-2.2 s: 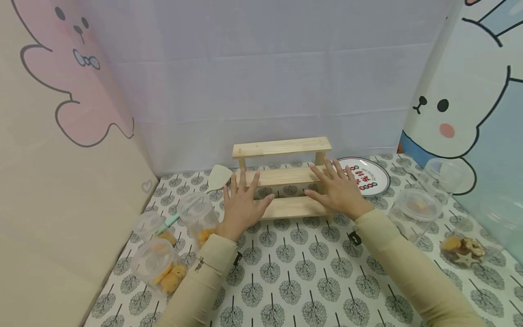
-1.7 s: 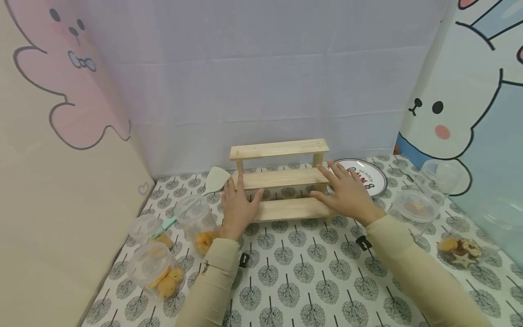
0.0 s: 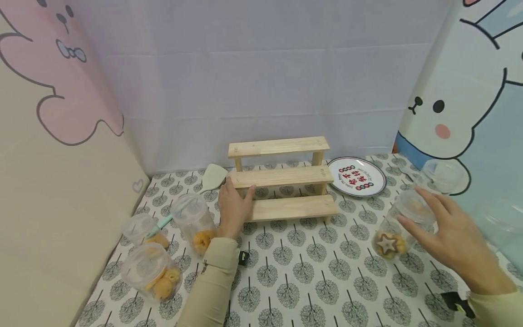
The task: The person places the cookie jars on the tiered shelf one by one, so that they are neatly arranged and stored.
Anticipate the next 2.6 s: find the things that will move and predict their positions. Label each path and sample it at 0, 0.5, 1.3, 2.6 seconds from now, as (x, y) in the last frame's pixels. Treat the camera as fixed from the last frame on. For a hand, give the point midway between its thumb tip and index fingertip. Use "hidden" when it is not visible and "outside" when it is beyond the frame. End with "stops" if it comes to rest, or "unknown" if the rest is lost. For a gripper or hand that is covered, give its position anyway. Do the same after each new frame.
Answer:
clear jar with star cookie and golden cookies: (404, 224) (404, 225) (401, 222) (355, 169)
right hand: (407, 202) (408, 205) (407, 204) (363, 142)

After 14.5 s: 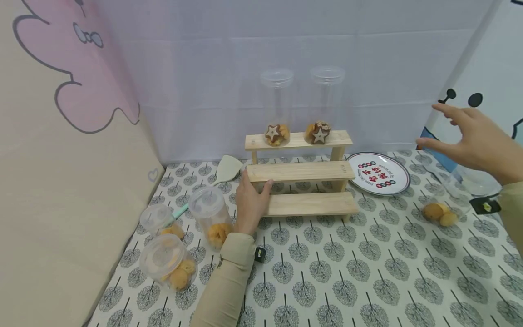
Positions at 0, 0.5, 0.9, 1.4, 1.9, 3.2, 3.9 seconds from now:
clear jar with round cookies: (457, 195) (457, 195) (457, 195) (460, 194) (460, 194) (446, 169) (394, 141)
right hand: (426, 122) (481, 148) (483, 163) (478, 170) (471, 173) (457, 147) (399, 115)

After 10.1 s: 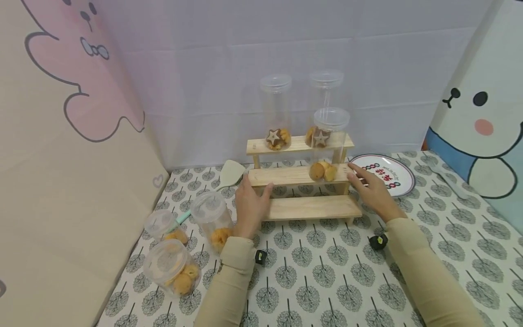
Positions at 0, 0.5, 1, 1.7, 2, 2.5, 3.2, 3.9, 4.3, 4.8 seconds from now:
clear jar with orange swirl cookies: (214, 223) (214, 223) (214, 223) (214, 223) (214, 223) (216, 224) (217, 224) (216, 224) (220, 205) (242, 181)
left hand: (257, 177) (275, 179) (250, 187) (207, 207) (209, 205) (212, 207) (213, 207) (214, 206) (219, 189) (244, 161)

